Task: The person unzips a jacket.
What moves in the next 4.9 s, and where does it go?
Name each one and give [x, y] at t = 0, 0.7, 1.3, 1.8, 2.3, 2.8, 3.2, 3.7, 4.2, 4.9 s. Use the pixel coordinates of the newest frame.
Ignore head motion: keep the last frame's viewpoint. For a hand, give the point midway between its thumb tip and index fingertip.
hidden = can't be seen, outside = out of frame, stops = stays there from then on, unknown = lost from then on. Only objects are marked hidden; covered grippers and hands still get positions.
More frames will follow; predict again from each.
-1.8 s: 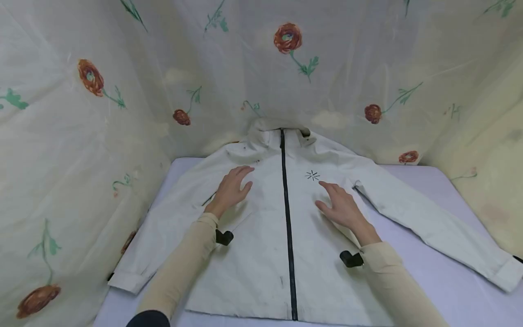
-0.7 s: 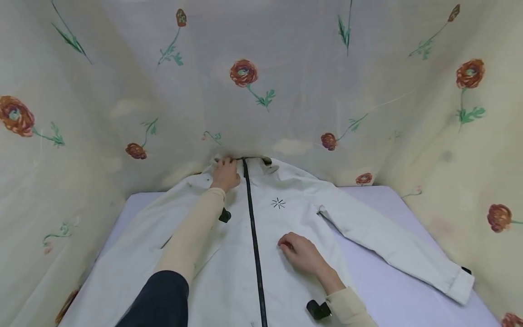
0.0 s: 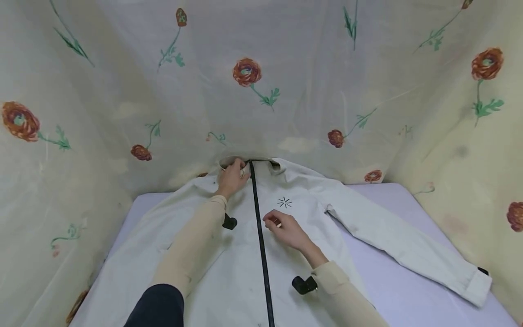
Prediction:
left hand: [258, 170] [260, 167] [260, 169] [260, 168] [257, 164] [255, 163] [252, 161] [246, 159] [258, 179] [264, 187]
right hand: [275, 217] [270, 185] [267, 179] [264, 179] [265, 184] [267, 192] [267, 194] [268, 204] [268, 203] [266, 194]

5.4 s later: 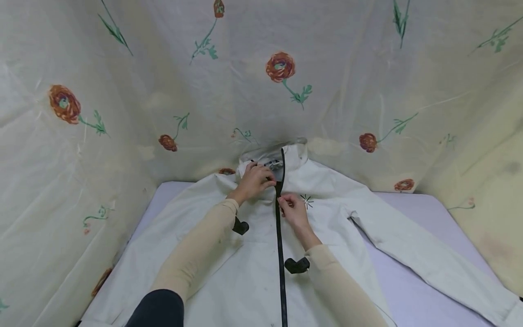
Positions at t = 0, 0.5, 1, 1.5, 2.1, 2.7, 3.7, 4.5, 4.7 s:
left hand: [285, 182] [284, 181] [281, 181] [280, 178] [278, 177] [275, 175] [272, 174] stops
right hand: [288, 196] [288, 198] [287, 201] [287, 200] [287, 203] [287, 206] [288, 213] [289, 219] [290, 221]

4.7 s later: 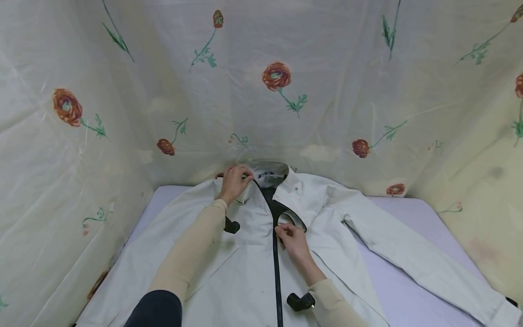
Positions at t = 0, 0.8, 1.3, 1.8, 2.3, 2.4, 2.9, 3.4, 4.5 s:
left hand: [264, 177] [285, 216] [284, 214] stops
right hand: [285, 224] [286, 224] [285, 225] [285, 230] [286, 236] [286, 237] [285, 240] [285, 243] [286, 251]

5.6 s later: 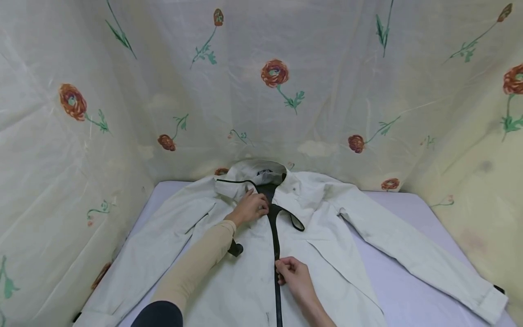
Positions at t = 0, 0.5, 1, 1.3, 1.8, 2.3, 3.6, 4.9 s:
right hand: [285, 255] [285, 258] [286, 262] [286, 265] [286, 273] [288, 283] [288, 303] outside

